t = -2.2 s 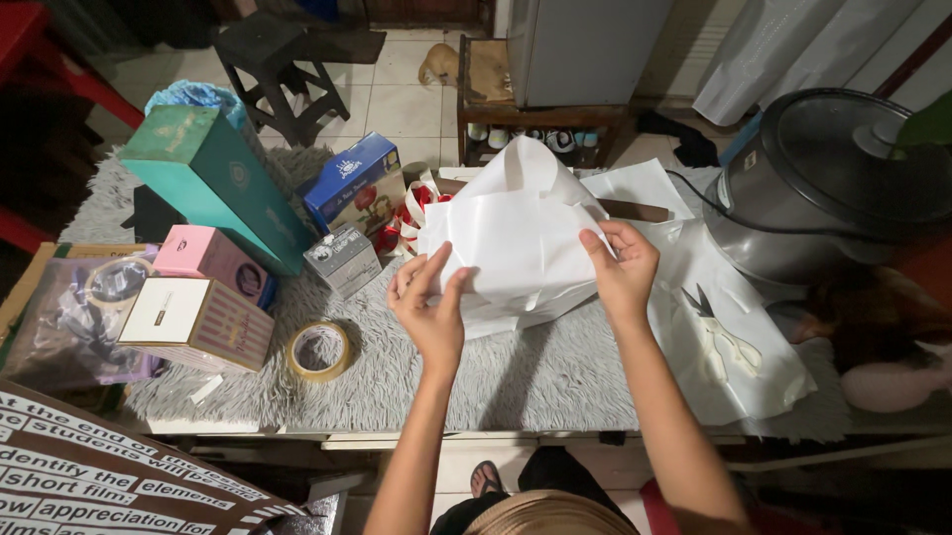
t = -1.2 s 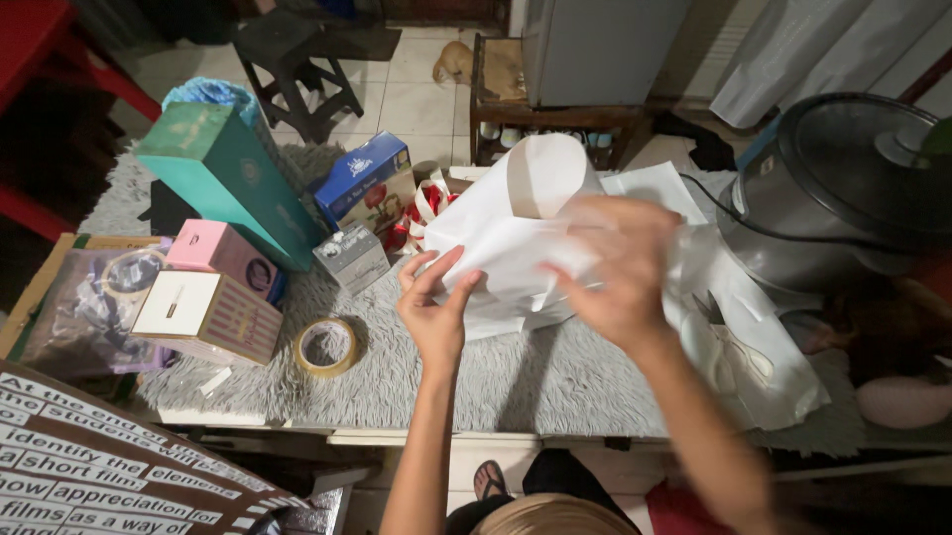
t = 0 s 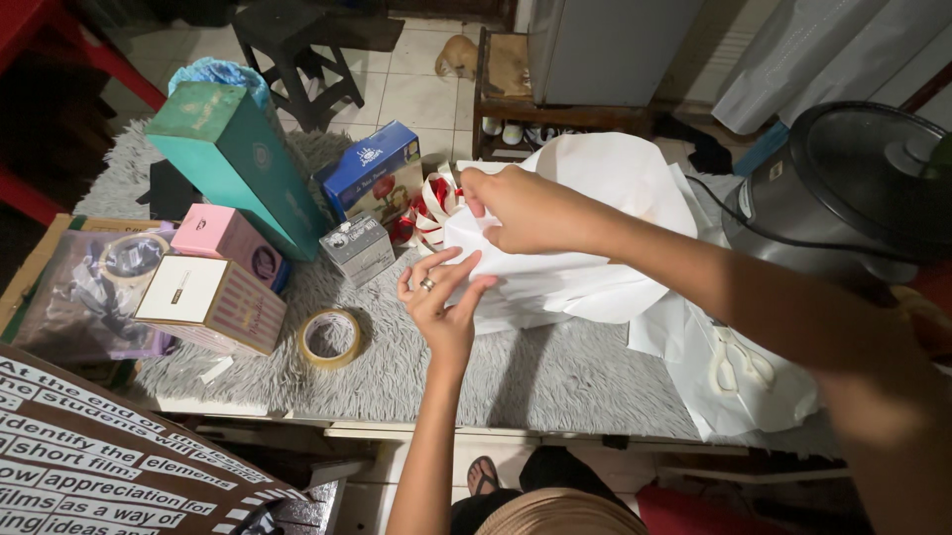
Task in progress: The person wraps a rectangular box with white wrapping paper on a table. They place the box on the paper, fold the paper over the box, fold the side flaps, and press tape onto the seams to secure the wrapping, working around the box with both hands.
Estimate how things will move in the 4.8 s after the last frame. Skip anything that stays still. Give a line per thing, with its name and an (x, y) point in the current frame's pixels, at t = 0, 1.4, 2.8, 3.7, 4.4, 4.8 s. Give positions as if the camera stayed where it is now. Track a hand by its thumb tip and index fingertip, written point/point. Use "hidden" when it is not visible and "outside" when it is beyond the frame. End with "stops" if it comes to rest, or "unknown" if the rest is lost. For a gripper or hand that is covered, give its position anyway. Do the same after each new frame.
box wrapped in white paper: (535, 267) (535, 240) (528, 238) (543, 232) (533, 220) (517, 209)
left hand: (493, 278)/(480, 263) (472, 253)/(468, 257) (479, 211)/(477, 217) (504, 226)/(487, 223) (491, 208)/(480, 206) (476, 168)/(461, 168)
right hand: (491, 234)/(483, 210) (612, 245)/(619, 247) (592, 221)/(610, 217) (593, 229)/(601, 228) (577, 209)/(588, 207) (563, 166)/(575, 164)

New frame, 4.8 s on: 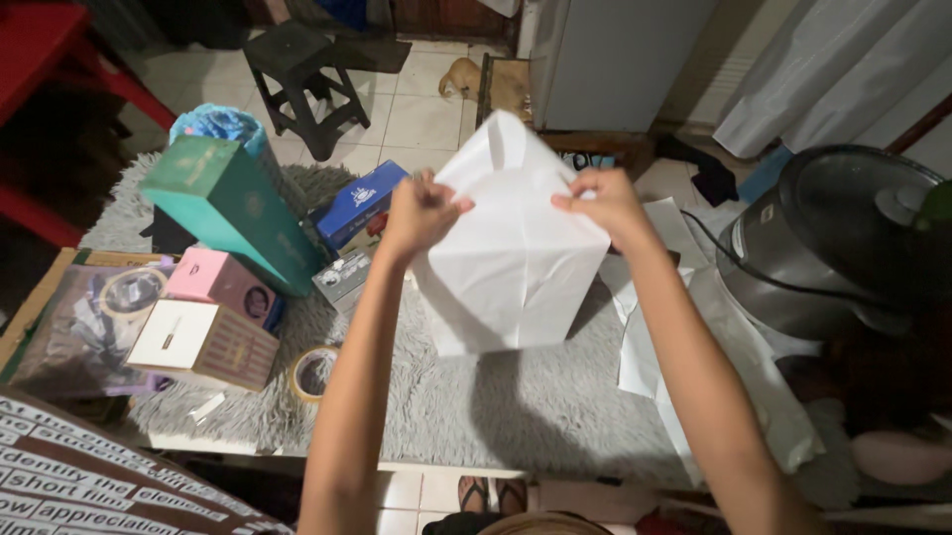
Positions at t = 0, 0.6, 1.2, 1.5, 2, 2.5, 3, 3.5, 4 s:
left hand: (469, 206)/(454, 205) (465, 220)/(456, 209) (469, 208)/(464, 202) (465, 205)/(459, 199) (471, 214)/(472, 196) (468, 219)/(467, 197) stops
right hand: (555, 204)/(567, 202) (552, 211)/(562, 203) (559, 196)/(565, 196) (555, 198)/(571, 193) (553, 209)/(551, 192) (555, 213)/(551, 193) (558, 212)/(551, 187) (539, 211)/(546, 178) (545, 220)/(545, 195)

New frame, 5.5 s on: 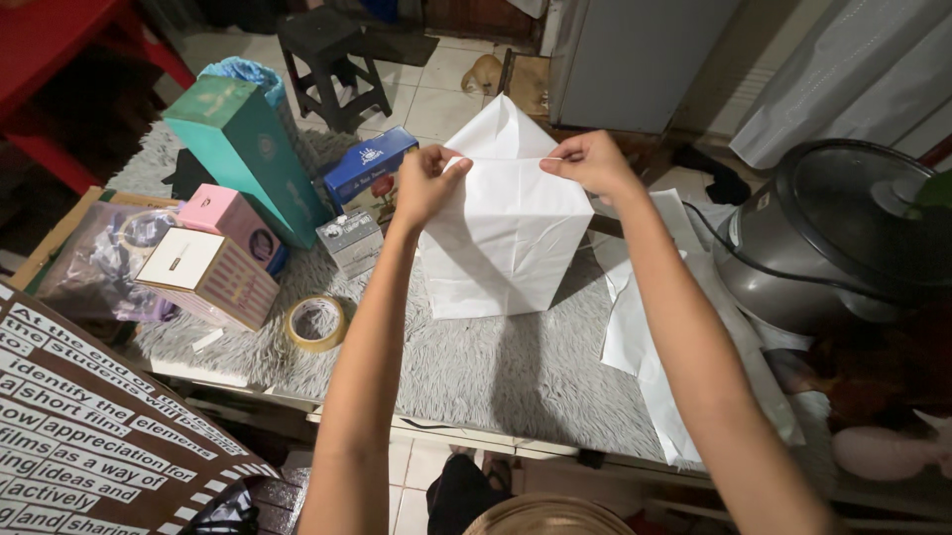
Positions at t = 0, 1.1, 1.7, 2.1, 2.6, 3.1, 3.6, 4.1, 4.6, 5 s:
left hand: (467, 163)/(461, 163) (465, 173)/(456, 171) (465, 172)/(451, 173) (473, 175)/(450, 182) (466, 166)/(459, 174) (464, 165)/(460, 180) (460, 164)/(463, 175) (460, 156)/(460, 174) (460, 156)/(461, 172) (460, 160)/(453, 183)
right hand: (543, 167)/(547, 164) (537, 179)/(555, 172) (545, 173)/(557, 170) (549, 170)/(561, 164) (556, 157)/(572, 171) (556, 159)/(572, 168) (554, 157)/(563, 150) (552, 172)/(549, 153) (550, 168)/(545, 154) (547, 169)/(550, 161)

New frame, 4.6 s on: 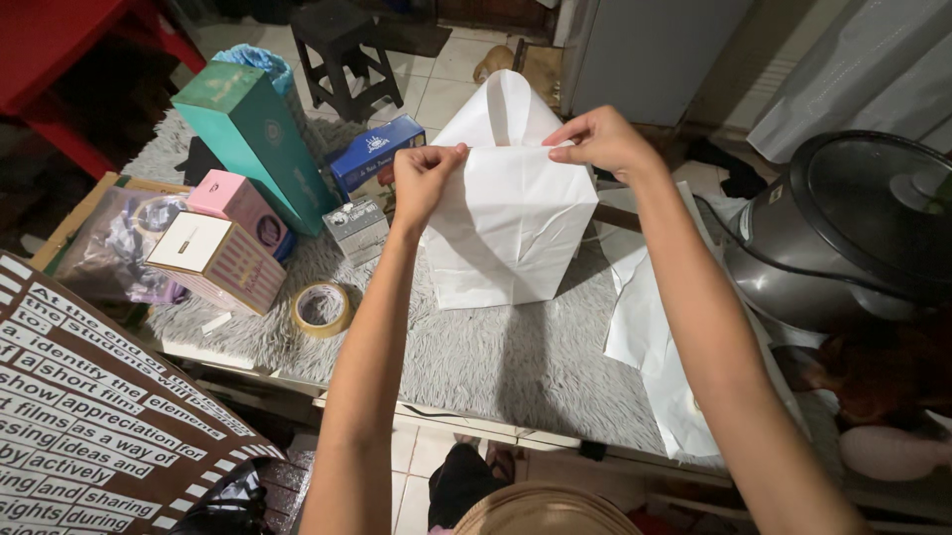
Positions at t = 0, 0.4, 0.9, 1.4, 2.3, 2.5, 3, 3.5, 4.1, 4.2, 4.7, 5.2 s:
box wrapped in white paper: (506, 201) (505, 205) (505, 204) (507, 201) (509, 192) (504, 187) (496, 182) (499, 187) (497, 192) (496, 195) (504, 189) (513, 195)
roll of clear yellowish tape: (321, 309) (321, 309) (321, 309) (321, 309) (321, 309) (321, 309) (321, 309) (321, 309) (321, 309) (321, 309) (333, 242) (435, 169)
left hand: (462, 147)/(464, 162) (462, 150)/(455, 173) (466, 153)/(451, 167) (467, 154)/(451, 164) (479, 159)/(458, 171) (479, 157)/(456, 169) (555, 221)/(513, 162) (542, 229)/(518, 164) (498, 237)/(470, 176) (434, 265)/(395, 228) (357, 278)/(339, 262) (479, 190)/(484, 168)
right hand: (554, 158)/(549, 144) (550, 159)/(554, 151) (549, 157)/(558, 156) (548, 157)/(568, 157) (535, 175)/(549, 160) (509, 214)/(534, 161) (539, 221)/(546, 162) (521, 238)/(526, 166) (510, 239)/(498, 177) (500, 249)/(495, 172) (498, 248)/(498, 166) (503, 251)/(502, 174)

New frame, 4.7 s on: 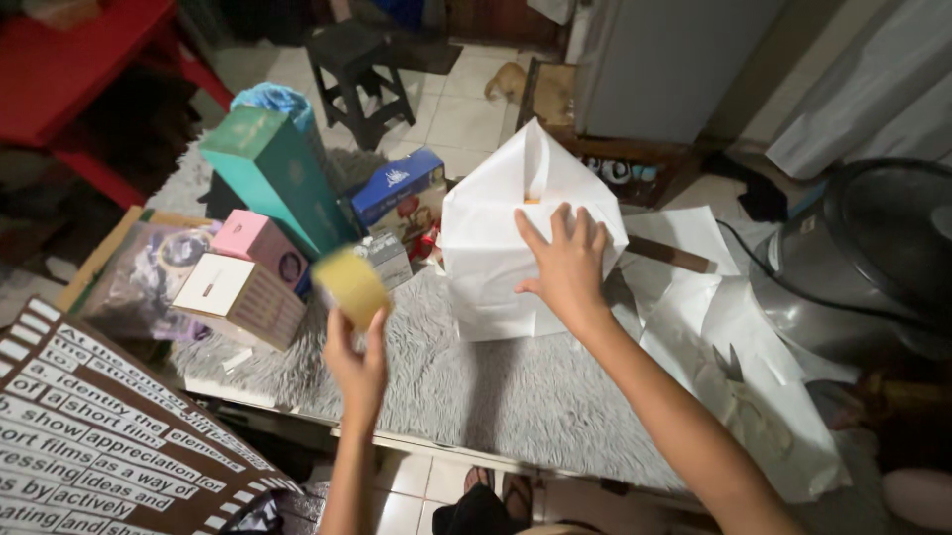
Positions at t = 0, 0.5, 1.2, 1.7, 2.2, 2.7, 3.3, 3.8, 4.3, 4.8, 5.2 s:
box wrapped in white paper: (524, 235) (534, 240) (539, 239) (507, 217) stops
roll of clear yellowish tape: (351, 287) (455, 222) (488, 156) (470, 156) (476, 156) (480, 151) (472, 155) (475, 155) (472, 159) (468, 159) (460, 159)
left hand: (375, 322)/(357, 306) (499, 240)/(505, 220) (525, 190)/(518, 162) (507, 195)/(472, 155) (510, 196)/(495, 163) (514, 193)/(501, 161) (510, 194)/(499, 163) (510, 199)/(502, 171) (506, 189)/(502, 162) (504, 191)/(501, 166) (502, 190)/(496, 168)
right hand: (517, 290)/(517, 211) (521, 294)/(521, 219) (541, 284)/(555, 213) (494, 179)/(481, 135) (498, 173)/(487, 144) (505, 173)/(499, 150) (496, 174)/(497, 151) (496, 164)/(502, 146) (499, 144)/(484, 127) (493, 143)/(493, 130) (484, 169)/(491, 150)

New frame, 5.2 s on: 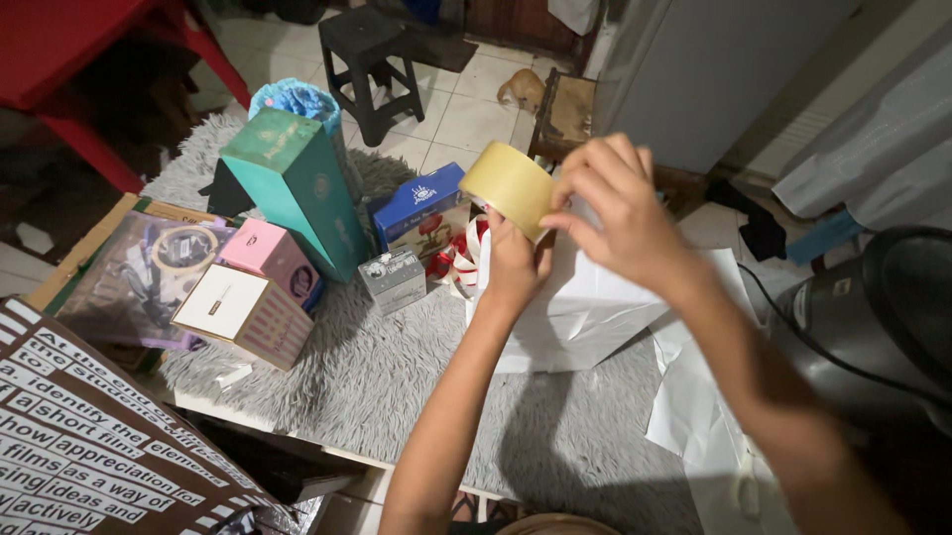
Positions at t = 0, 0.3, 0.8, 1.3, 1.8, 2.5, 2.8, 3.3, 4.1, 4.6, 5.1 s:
roll of clear yellowish tape: (509, 190) (517, 197) (529, 199) (510, 200) (508, 196) (677, 254) (728, 387) (633, 423) (621, 435) (567, 431) (564, 418)
white-handled scissors: (750, 468) (750, 468) (750, 468) (750, 468) (750, 468) (750, 468) (750, 468) (750, 468) (877, 495) (716, 455) (694, 430)
left hand: (551, 228)/(550, 207) (563, 227)/(553, 219) (565, 229)/(548, 218) (538, 217)/(537, 214) (532, 208)/(524, 191) (691, 297)/(662, 95) (730, 424)/(759, 258) (642, 429)/(647, 341) (632, 445)/(642, 354) (580, 437)/(587, 343) (580, 423)/(588, 336)
right hand: (551, 217)/(565, 200) (558, 188)/(553, 174) (571, 179)/(584, 167) (581, 162)/(599, 150) (558, 78)/(570, 65) (760, 38)/(759, 39) (786, 213)/(820, 162) (764, 447)/(791, 432) (845, 516)/(863, 484) (695, 470)/(666, 419) (673, 455)/(677, 418)

